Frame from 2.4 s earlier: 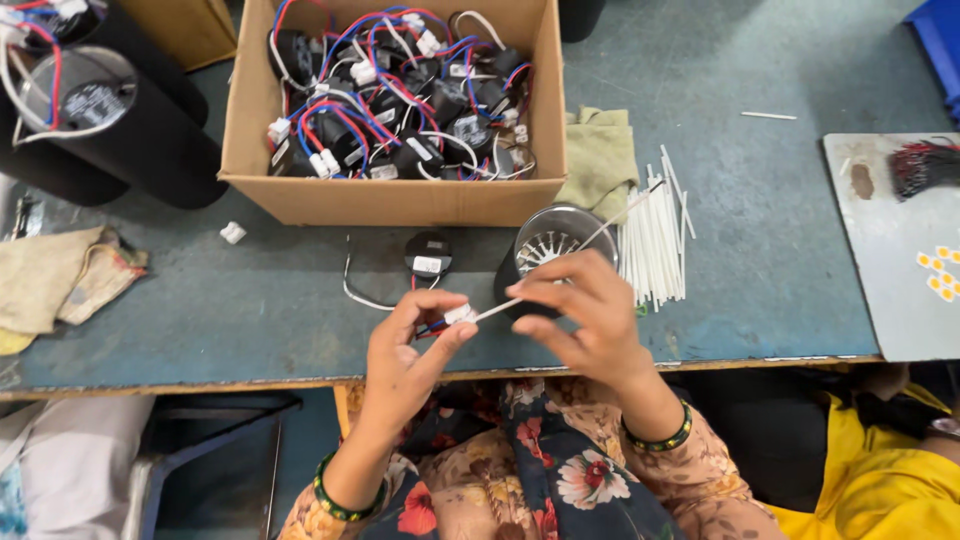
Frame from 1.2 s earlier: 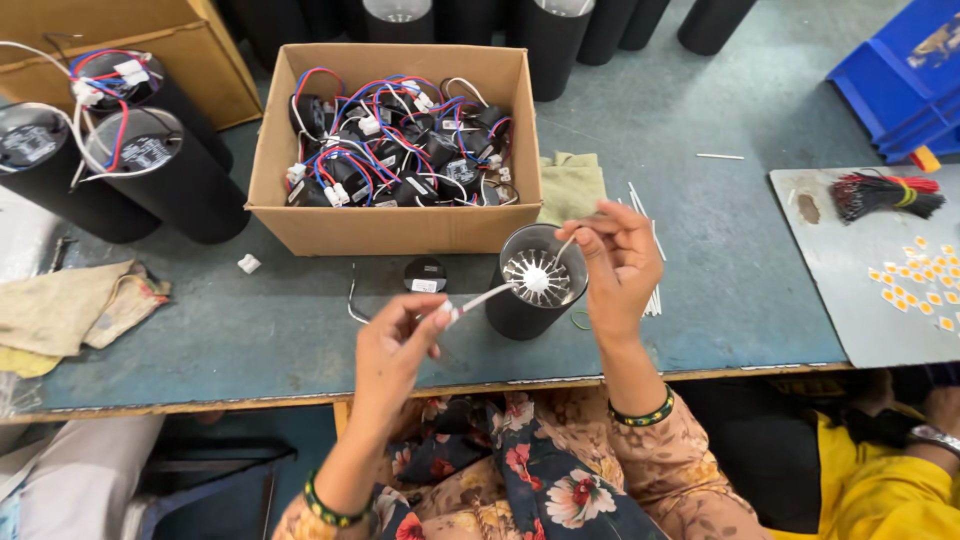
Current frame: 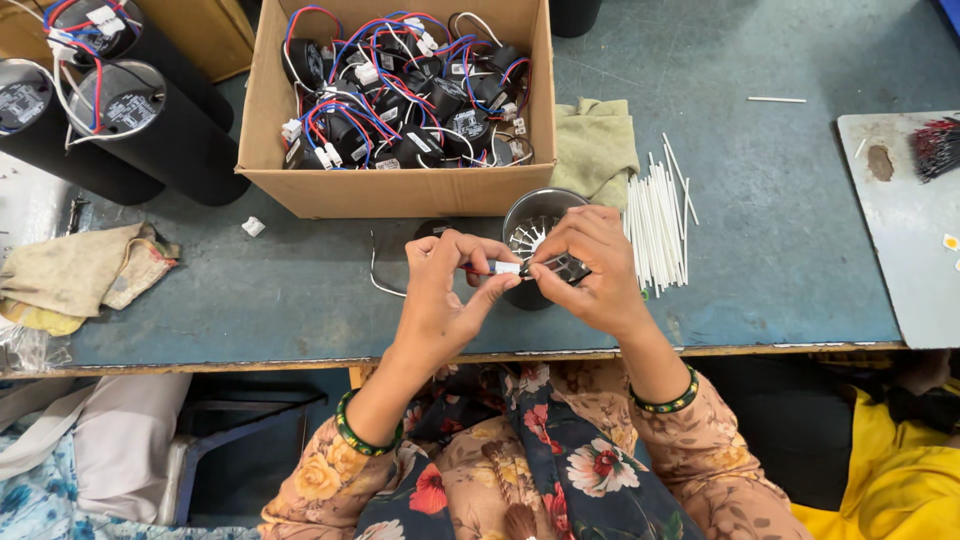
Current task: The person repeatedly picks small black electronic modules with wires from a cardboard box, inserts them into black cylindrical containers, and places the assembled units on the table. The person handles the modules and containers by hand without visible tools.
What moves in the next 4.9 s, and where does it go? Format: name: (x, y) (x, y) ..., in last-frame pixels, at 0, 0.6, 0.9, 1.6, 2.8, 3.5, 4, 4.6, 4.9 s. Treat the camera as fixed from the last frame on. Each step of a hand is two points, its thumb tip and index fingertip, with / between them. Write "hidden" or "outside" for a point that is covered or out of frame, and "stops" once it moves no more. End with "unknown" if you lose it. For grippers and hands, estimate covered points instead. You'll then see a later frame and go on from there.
black round module with wires: (432, 234) (437, 232) (436, 234) (434, 245) (440, 244) (473, 351) (471, 345) (407, 335) (411, 330)
left hand: (516, 281)/(483, 271) (516, 277)/(485, 275) (517, 274)/(485, 278) (379, 275)/(360, 249) (456, 324)/(450, 315) (452, 363)/(470, 357) (390, 410)/(407, 386) (408, 387)/(363, 332) (401, 365)/(369, 320)
right hand: (534, 268)/(545, 263) (534, 266)/(546, 261) (531, 268)/(543, 263) (586, 268)/(596, 242) (482, 325)/(482, 313) (462, 377)/(464, 326) (467, 372)/(474, 329) (406, 362)/(409, 319) (412, 351)/(421, 311)

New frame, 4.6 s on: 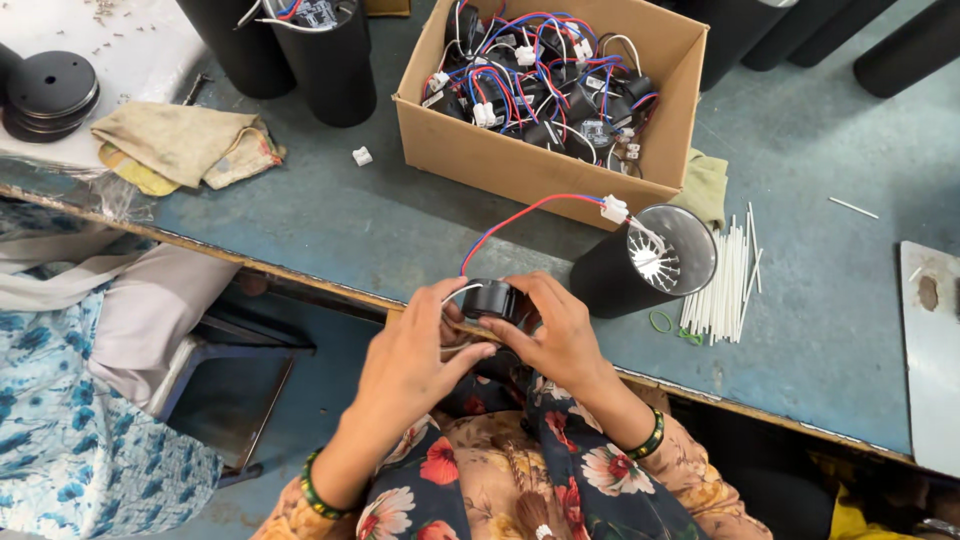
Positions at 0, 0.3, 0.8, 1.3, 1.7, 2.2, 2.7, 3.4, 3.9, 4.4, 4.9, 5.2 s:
black round module with wires: (492, 301) (497, 299) (513, 347) (513, 364) (501, 365) (490, 350) (506, 323) (517, 329) (524, 377) (498, 295) (556, 246) (574, 250)
left hand: (484, 349)/(459, 285) (485, 326)/(473, 275) (516, 331)/(521, 301) (499, 277)/(503, 254) (492, 319)/(500, 314) (440, 278)/(456, 282) (492, 368)/(496, 283) (498, 348)/(510, 301) (508, 408)/(521, 332) (512, 344)/(486, 265) (574, 284)/(541, 212) (583, 285)/(577, 215)
right hand: (485, 326)/(505, 287) (491, 318)/(514, 284) (540, 333)/(509, 318) (520, 355)/(483, 359) (514, 342)/(479, 364) (501, 358)/(498, 314) (532, 316)/(515, 292) (541, 335)/(535, 292) (552, 394)/(548, 333) (570, 305)/(567, 279) (598, 303)/(597, 274) (601, 311)/(604, 293)

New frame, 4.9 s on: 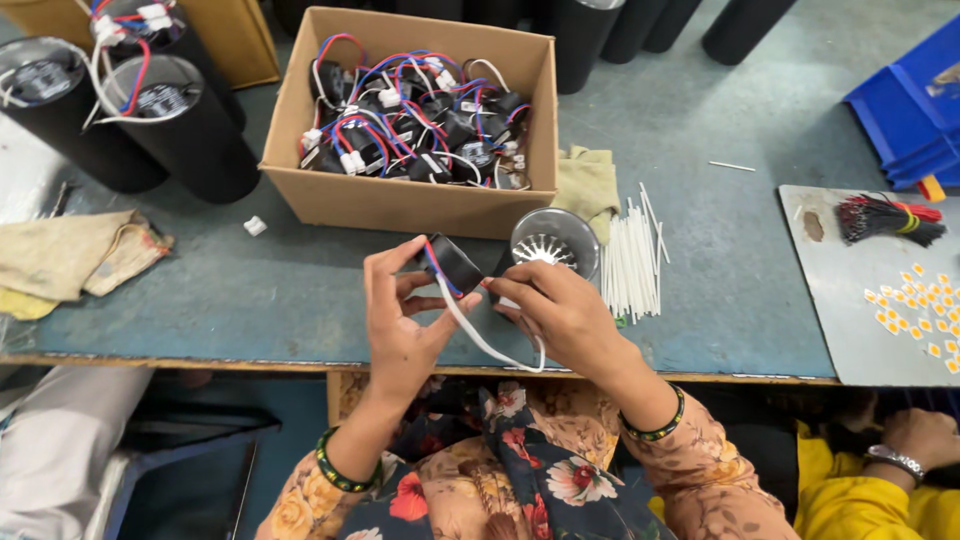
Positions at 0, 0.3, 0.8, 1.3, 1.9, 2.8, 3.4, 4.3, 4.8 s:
black round module with wires: (450, 267) (470, 266) (525, 283) (539, 296) (571, 299) (573, 249) (570, 251) (564, 265) (566, 266)
left hand: (474, 299)/(422, 240) (482, 298)/(459, 233) (542, 262)/(501, 280) (530, 254)/(510, 298) (552, 265)/(559, 313) (560, 267)/(556, 269) (530, 232)/(518, 214) (538, 275)/(524, 242) (543, 282)/(529, 251)
right hand: (502, 311)/(490, 284) (508, 318)/(503, 301) (569, 280)/(581, 269) (570, 256)/(588, 246) (595, 268)/(576, 245) (589, 294)/(576, 214) (578, 290)/(557, 224) (574, 266)/(540, 240) (567, 261)/(538, 244)

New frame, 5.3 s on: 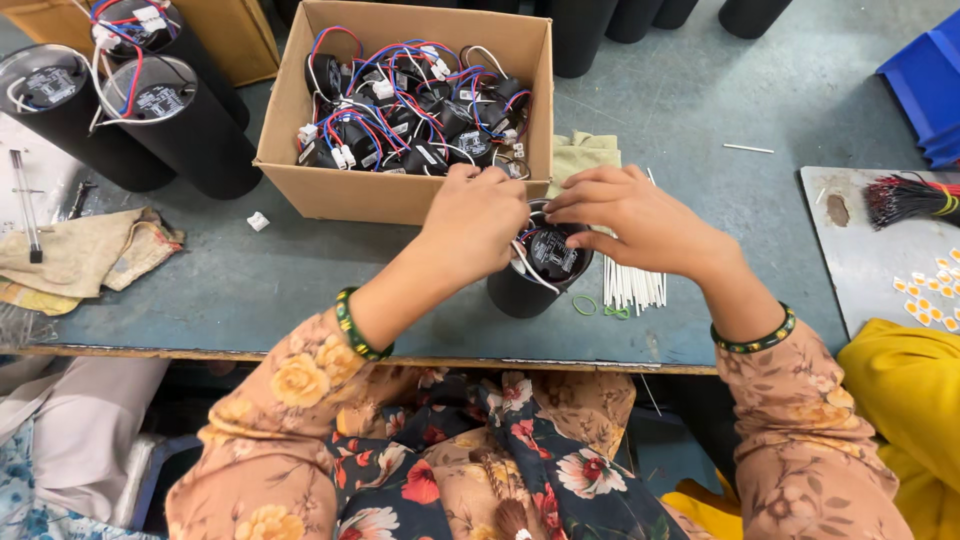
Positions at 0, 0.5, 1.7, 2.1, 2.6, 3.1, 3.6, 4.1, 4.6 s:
black round module with wires: (550, 252) (548, 251) (552, 252) (561, 242) (310, 245) (10, 117) (68, 66) stops
black cylindrical container: (537, 266) (537, 266) (537, 261) (550, 255) (313, 269) (50, 148) (77, 96) stops
left hand: (509, 247)/(511, 231) (520, 252)/(522, 229) (520, 309)/(531, 232) (567, 297)/(529, 211) (350, 287)/(261, 252) (88, 131)/outside (92, 93)/outside (332, 307)/(308, 290) (338, 304)/(326, 292)
right hand: (570, 252)/(550, 222) (555, 255)/(547, 223) (603, 293)/(603, 258) (562, 310)/(565, 294) (562, 312)/(563, 300) (549, 312)/(552, 306) (536, 322)/(539, 317) (535, 322)/(540, 322) (528, 324)/(533, 323)

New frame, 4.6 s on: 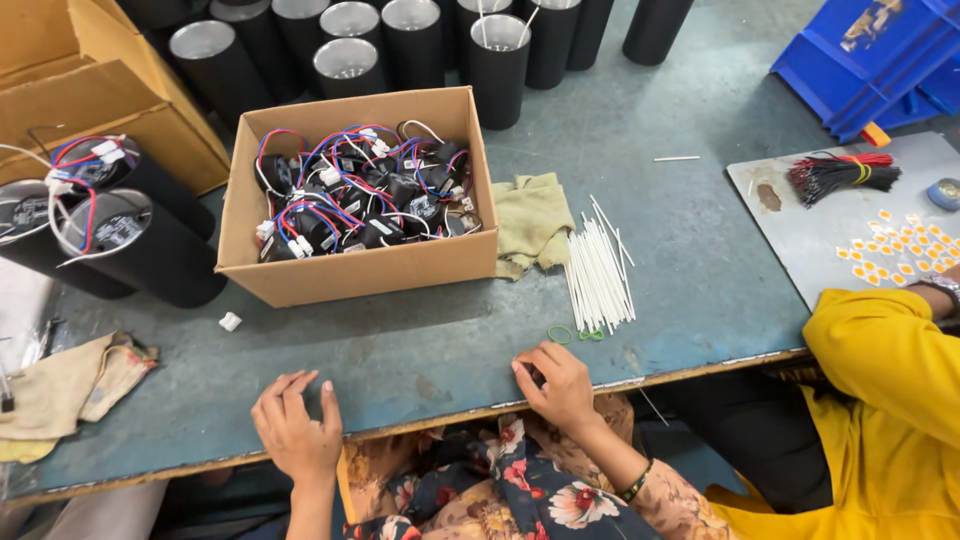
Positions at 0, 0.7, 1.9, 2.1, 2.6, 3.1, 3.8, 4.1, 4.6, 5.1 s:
black cylindrical container: (655, 27) (655, 27) (646, 15) (639, 56) (709, 201) (740, 217) stops
black cylindrical container: (588, 30) (588, 30) (588, 30) (588, 30) (588, 30) (588, 30) (588, 30) (588, 30) (579, 4) (588, 39)
black cylindrical container: (550, 42) (550, 42) (550, 42) (550, 42) (550, 42) (550, 42) (550, 42) (550, 42) (540, 19) (549, 40)
thin white sleeve tube: (677, 158) (677, 158) (677, 158) (677, 158) (677, 158) (677, 158) (641, 100) (623, 72) outside outside
left hand: (326, 385)/(311, 377) (548, 412)/(548, 342) (536, 340)/(534, 328) (538, 370)/(534, 352) (535, 415)/(537, 345) (538, 415)/(538, 346) (539, 411)/(537, 348) (529, 397)/(536, 354) unknown
right hand: (517, 364)/(522, 363) (579, 214)/(584, 200) (643, 18)/(653, 18) (650, 48)/(658, 43) (733, 212)/(748, 203) (705, 201)/(712, 203) (654, 138)/(651, 142) (625, 68)/(637, 67) outside (570, 4)/outside

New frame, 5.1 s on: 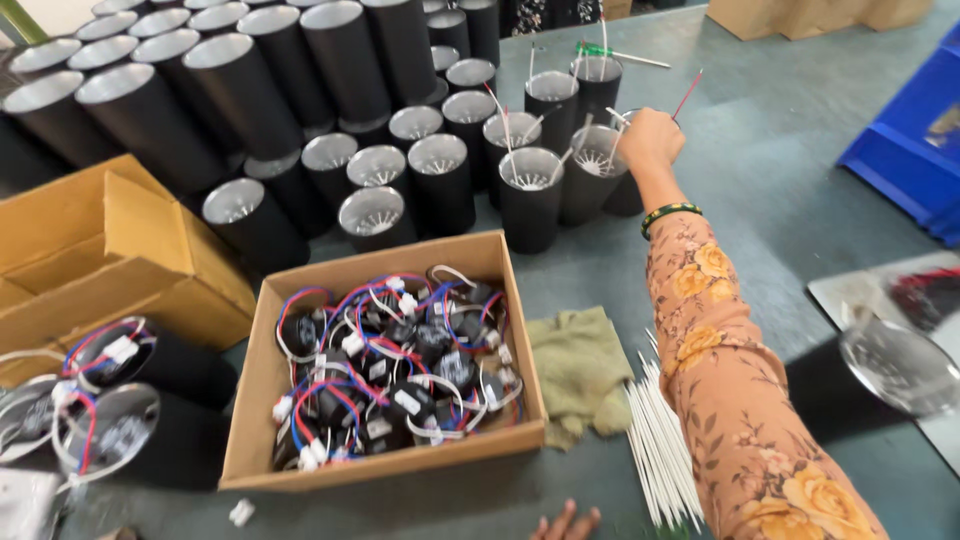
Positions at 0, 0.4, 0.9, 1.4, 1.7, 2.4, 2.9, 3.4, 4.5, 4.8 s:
black cylindrical container: (633, 165) (678, 278) (686, 290) (725, 378) outside outside outside outside outside outside
black cylindrical container: (591, 174) (612, 273) (616, 317) stops
thin white sleeve tube: (619, 117) (647, 195) (700, 241) (728, 278) outside (743, 445) (658, 433) (660, 453) (614, 518) (577, 513)
left hand: (609, 537)/(608, 524) outside outside outside outside outside outside outside outside outside
right hand: (609, 129)/(634, 123) (636, 216)/(659, 207) (666, 265)/(704, 252) (701, 314)/(743, 287) outside (761, 460)/(738, 463) (668, 450)/(654, 431) (667, 477)/(652, 452) (587, 539)/(603, 530) outside/(573, 531)

